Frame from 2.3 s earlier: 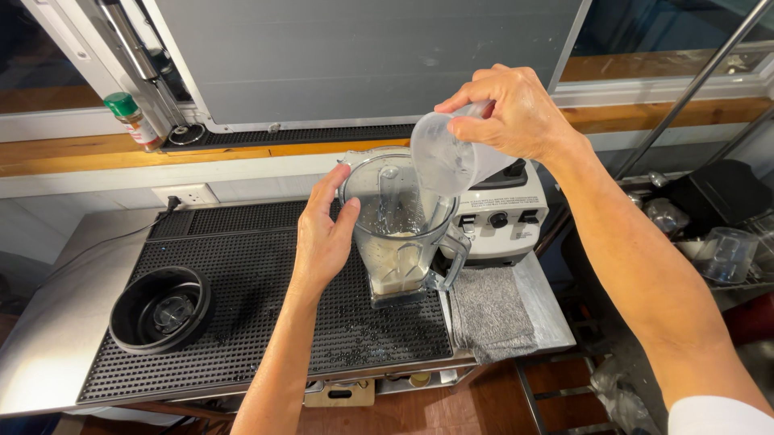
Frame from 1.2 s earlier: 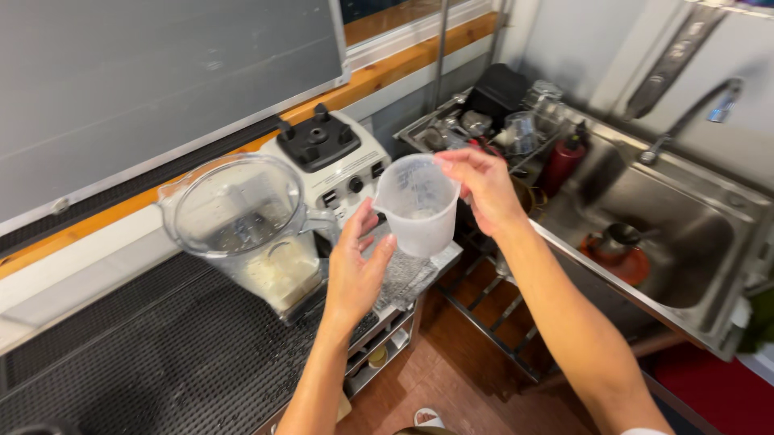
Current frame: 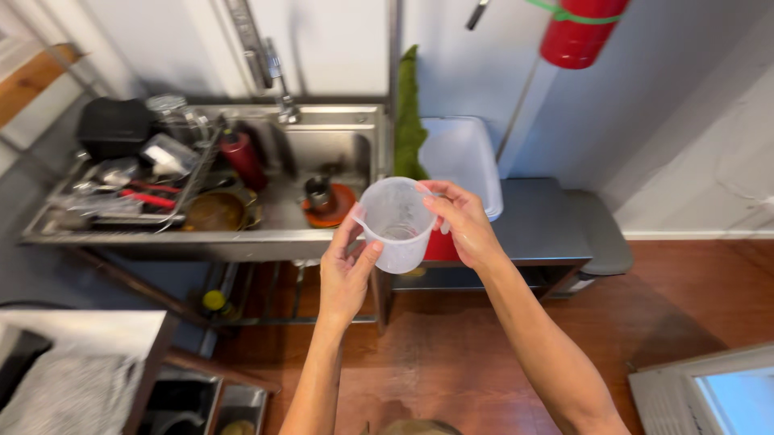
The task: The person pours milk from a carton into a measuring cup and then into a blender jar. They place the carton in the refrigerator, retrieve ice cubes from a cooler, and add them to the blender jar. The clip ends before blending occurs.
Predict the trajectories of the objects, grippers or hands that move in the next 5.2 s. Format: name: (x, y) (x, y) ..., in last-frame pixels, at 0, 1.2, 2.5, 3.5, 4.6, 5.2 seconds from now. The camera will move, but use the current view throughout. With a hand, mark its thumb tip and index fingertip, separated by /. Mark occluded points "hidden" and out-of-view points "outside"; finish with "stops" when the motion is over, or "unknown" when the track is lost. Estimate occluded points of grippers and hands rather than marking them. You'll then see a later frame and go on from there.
translucent plastic measuring cup: (397, 224) (480, 158) (450, 157) (433, 193) hidden (439, 210)
left hand: (381, 241)/(361, 204) (476, 172)/(459, 145) (443, 173)/(424, 164) (433, 192)/(429, 182) (434, 171)/(434, 155) (435, 166)/(435, 156)
right hand: (426, 201)/(418, 189) (502, 155)/(493, 148) (465, 155)/(454, 144) (445, 186)/(440, 184) (432, 223)/(424, 220) (445, 200)/(433, 201)

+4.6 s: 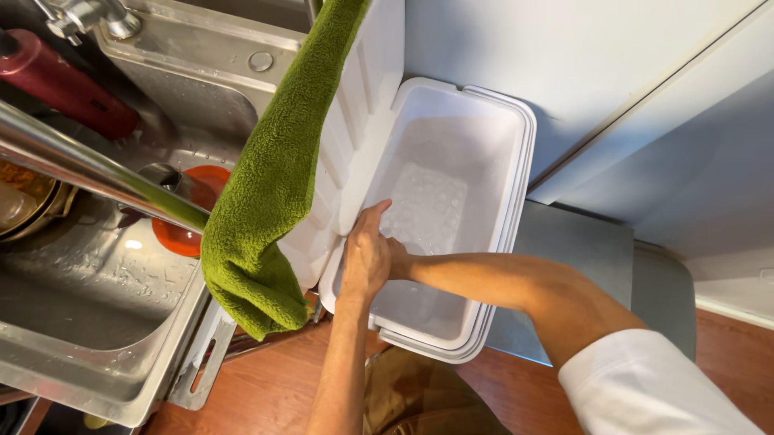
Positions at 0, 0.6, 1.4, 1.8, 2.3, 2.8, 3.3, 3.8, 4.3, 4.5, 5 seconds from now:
translucent plastic measuring cup: hidden (394, 264) (419, 202) (410, 218) (407, 236) (405, 244) (402, 255) (436, 211) (442, 215) (407, 229) (268, 365)
green towel: (273, 175) (273, 175) (273, 175) (273, 175) (273, 175) (273, 175) (273, 175) (273, 175) (273, 175) (273, 175) (269, 116)
white cooler lid: (353, 133) (353, 133) (353, 133) (353, 133) (353, 133) (353, 133) (353, 133) (353, 133) (353, 133) (353, 133) (367, 28)
ice cubes: hidden hidden hidden hidden hidden hidden hidden (435, 215) (439, 223) (402, 236) (262, 375)
left hand: (373, 236)/(385, 199) (375, 226)/(386, 203) (386, 258)/(386, 233) (377, 253)/(381, 225) (383, 241)/(383, 210) (370, 241)/(378, 209) (383, 225)/(380, 209) (453, 272)/(398, 186) (485, 296)/(396, 174) (457, 331)/(343, 181) outside/(156, 302)
right hand: (381, 274)/(374, 260) (408, 252)/(393, 241) (445, 191)/(426, 174) (426, 206)/(423, 195) (390, 275)/(388, 261) (384, 294)/(376, 281) (417, 246)/(396, 230) (470, 193)/(447, 166) (502, 179)/(464, 134) (499, 165)/(456, 141) (321, 159)/(276, 106)

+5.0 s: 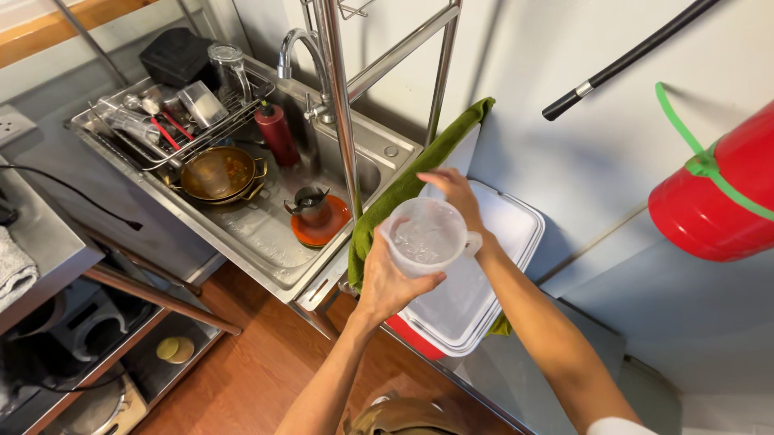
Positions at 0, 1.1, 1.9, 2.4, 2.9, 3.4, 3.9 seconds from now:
translucent plastic measuring cup: (427, 238) (497, 272) (462, 291) (258, 363) outside outside outside
green towel: (405, 184) (464, 278) (464, 278) (464, 278) (464, 278) hidden hidden
ice cubes: (424, 240) (495, 275) (461, 295) (255, 367) outside outside outside
left hand: (441, 279)/(401, 217) (525, 308)/(465, 253) (499, 337)/(431, 277) (292, 421)/(212, 355) outside outside outside
right hand: (430, 205)/(421, 180) (519, 312)/(502, 298) (510, 260)/(514, 277) (311, 307)/(329, 322) (38, 379)/(72, 385) outside outside

